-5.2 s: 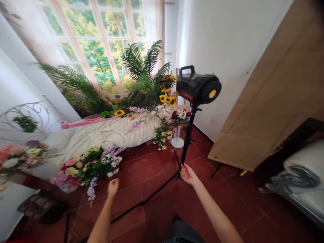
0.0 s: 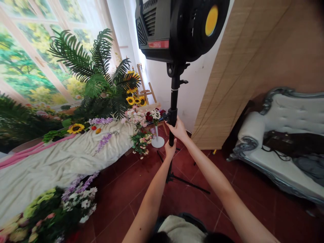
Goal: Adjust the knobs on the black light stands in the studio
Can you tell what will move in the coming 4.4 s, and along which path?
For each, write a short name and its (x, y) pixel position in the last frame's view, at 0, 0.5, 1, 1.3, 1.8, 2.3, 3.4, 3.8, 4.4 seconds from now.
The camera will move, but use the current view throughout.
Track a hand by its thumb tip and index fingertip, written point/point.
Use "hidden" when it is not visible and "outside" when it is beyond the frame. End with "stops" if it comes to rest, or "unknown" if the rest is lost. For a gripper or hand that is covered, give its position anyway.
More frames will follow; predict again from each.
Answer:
black light stand with yellow-lens LED light: (173, 116) (172, 116) (172, 116) (172, 116) (172, 116) (171, 116) (172, 116) (173, 118) (174, 179)
left hand: (176, 141)/(175, 143) (177, 140)/(176, 142) (177, 140)/(176, 143) (177, 140)/(176, 144) (178, 140)/(176, 144) (178, 140)/(176, 144) (180, 145)/(177, 144) (172, 206)/(171, 210) outside
right hand: (167, 123)/(170, 117) (179, 144)/(178, 140) (180, 147)/(179, 147) (179, 149)/(180, 156) (180, 151)/(180, 150) (179, 148)/(182, 152) (183, 149)/(184, 154) (185, 151)/(184, 155) (163, 226)/(165, 227)

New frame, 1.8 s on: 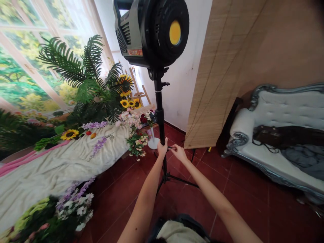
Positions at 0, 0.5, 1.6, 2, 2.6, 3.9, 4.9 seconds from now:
black light stand with yellow-lens LED light: (160, 116) (160, 116) (160, 116) (161, 118) (165, 176) hidden hidden
left hand: (167, 139)/(166, 143) (167, 139)/(166, 143) (170, 143)/(168, 143) (165, 203)/(165, 207) outside unknown
right hand: (170, 149)/(171, 148) (169, 146)/(172, 150) (173, 146)/(175, 152) (174, 149)/(174, 153) (155, 222)/(158, 224) unknown

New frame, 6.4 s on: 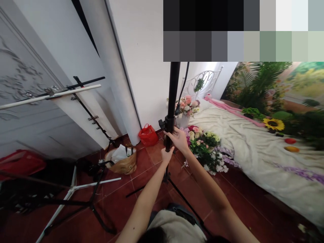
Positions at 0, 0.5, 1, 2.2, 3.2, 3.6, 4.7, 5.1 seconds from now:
left hand: (173, 148)/(172, 151) (172, 149)/(172, 152) (172, 149)/(171, 152) (172, 149)/(171, 152) (172, 149)/(172, 152) (173, 150)/(171, 152) (174, 150)/(172, 152) (168, 197)/(167, 198)
right hand: (166, 133)/(165, 129) (175, 146)/(172, 145) (175, 147)/(173, 147) (172, 146)/(172, 148) (178, 153)/(174, 149) (169, 147)/(170, 144) (174, 149)/(176, 152) (194, 210)/(193, 210)

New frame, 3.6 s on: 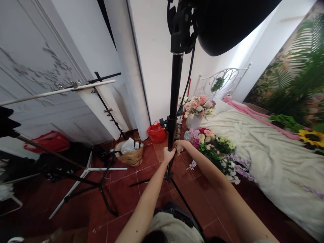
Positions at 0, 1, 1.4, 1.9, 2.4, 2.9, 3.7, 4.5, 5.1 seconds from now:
left hand: (175, 149)/(174, 151) (176, 150)/(175, 151) (164, 194)/(164, 194) unknown
right hand: (172, 146)/(174, 143) (177, 149)/(178, 152) (189, 213)/(188, 212) outside unknown

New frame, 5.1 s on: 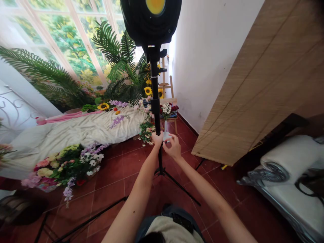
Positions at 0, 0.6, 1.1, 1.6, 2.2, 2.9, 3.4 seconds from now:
black light stand with yellow-lens LED light: (156, 106) (156, 106) (155, 107) (157, 128) (158, 130) stops
right hand: (164, 142)/(165, 140) (148, 108)/(152, 102) (149, 110)/(153, 104) (153, 131)/(156, 126) (159, 138)/(161, 131) (165, 146)/(167, 145) (166, 146)/(165, 143)

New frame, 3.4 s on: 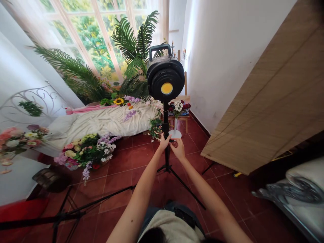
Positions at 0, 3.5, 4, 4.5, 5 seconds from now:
left hand: (171, 135)/(167, 131) outside outside outside outside
right hand: (172, 143)/(172, 140) outside outside outside outside

